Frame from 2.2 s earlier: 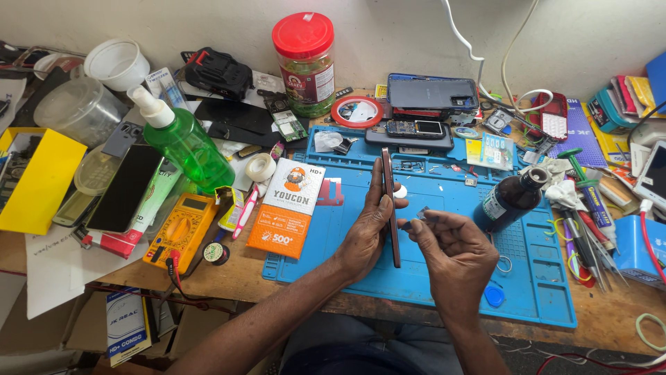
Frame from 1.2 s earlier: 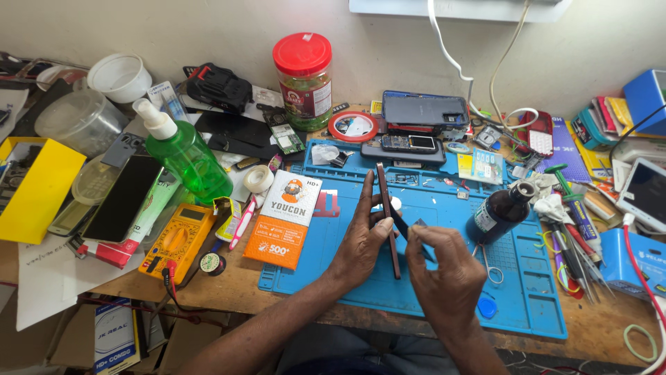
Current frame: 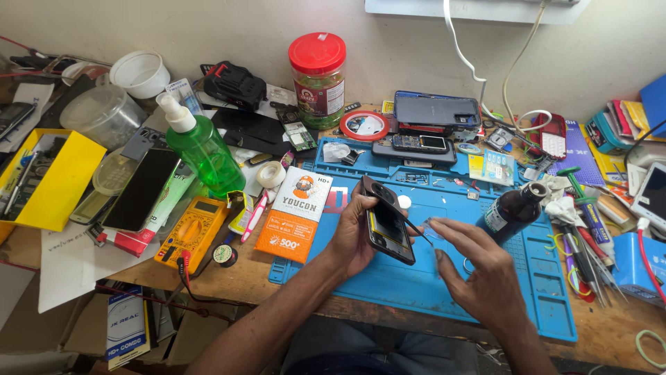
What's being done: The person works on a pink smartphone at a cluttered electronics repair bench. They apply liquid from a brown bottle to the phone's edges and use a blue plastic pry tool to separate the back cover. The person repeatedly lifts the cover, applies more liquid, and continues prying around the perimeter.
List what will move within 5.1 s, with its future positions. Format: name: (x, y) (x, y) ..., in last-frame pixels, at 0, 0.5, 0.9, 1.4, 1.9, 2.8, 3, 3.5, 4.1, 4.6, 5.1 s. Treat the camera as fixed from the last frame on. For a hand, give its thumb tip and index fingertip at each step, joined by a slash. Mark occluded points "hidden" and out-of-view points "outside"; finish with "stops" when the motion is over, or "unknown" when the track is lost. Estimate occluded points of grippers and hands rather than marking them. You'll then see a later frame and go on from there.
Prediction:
pink smartphone: (387, 222) (392, 230) (392, 232) (390, 233) (395, 232) (396, 232) (396, 232) (397, 232) (399, 229) (391, 228) (391, 227)
left hand: (375, 200)/(384, 185) (379, 204)/(382, 195) (379, 204)/(383, 195) (380, 204)/(384, 195) (383, 205)/(380, 190) (381, 203)/(378, 191) (380, 202)/(379, 191) (380, 203)/(376, 195) (378, 202)/(380, 199) (372, 202)/(386, 203) (371, 203)/(386, 204)
right hand: (437, 257)/(435, 223) (402, 227)/(400, 213) (405, 223)/(402, 211) (405, 222)/(403, 215) (403, 223)/(403, 209) stops

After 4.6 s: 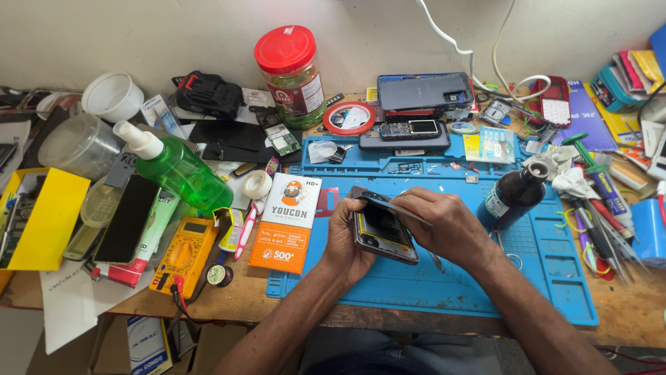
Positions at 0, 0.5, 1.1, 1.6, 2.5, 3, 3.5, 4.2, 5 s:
pink smartphone: (382, 225) (382, 224) (379, 223) (379, 224) (386, 216) (388, 222) (393, 231) (400, 233) (406, 235)
left hand: (360, 200)/(376, 199) (359, 200)/(374, 200) (358, 200)/(377, 195) (359, 204)/(377, 198) (368, 223)/(338, 164) (370, 226)/(339, 175) (375, 235)/(348, 182) (356, 229)/(357, 181) (362, 227)/(394, 232)
right hand: (399, 215)/(392, 205) (396, 215)/(394, 203) (402, 217)/(393, 203) (407, 213)/(400, 202) (417, 205)/(410, 196) (409, 227)/(416, 208) (403, 222)/(398, 220) (411, 229)/(410, 221) (392, 251)/(394, 242)

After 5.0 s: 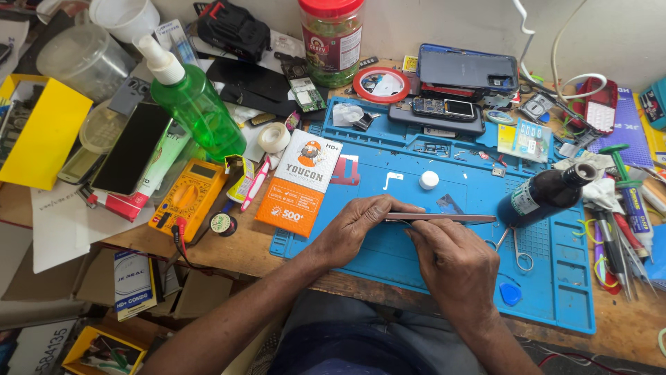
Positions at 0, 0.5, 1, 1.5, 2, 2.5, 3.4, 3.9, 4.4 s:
pink smartphone: (432, 218) (433, 227) (434, 231) (435, 233) (434, 234) (434, 235) (429, 240) stops
left hand: (388, 202)/(417, 213) (392, 206)/(417, 220) (393, 207)/(419, 223) (394, 211)/(418, 222) (393, 216)/(418, 223) (392, 214)/(416, 223) (391, 219)/(413, 228) stops
right hand: (413, 232)/(417, 223) (414, 241)/(411, 237) (415, 247)/(413, 241) (414, 250)/(412, 243) (414, 251)/(412, 246) (413, 246)/(413, 236) (407, 250)/(407, 247) stops

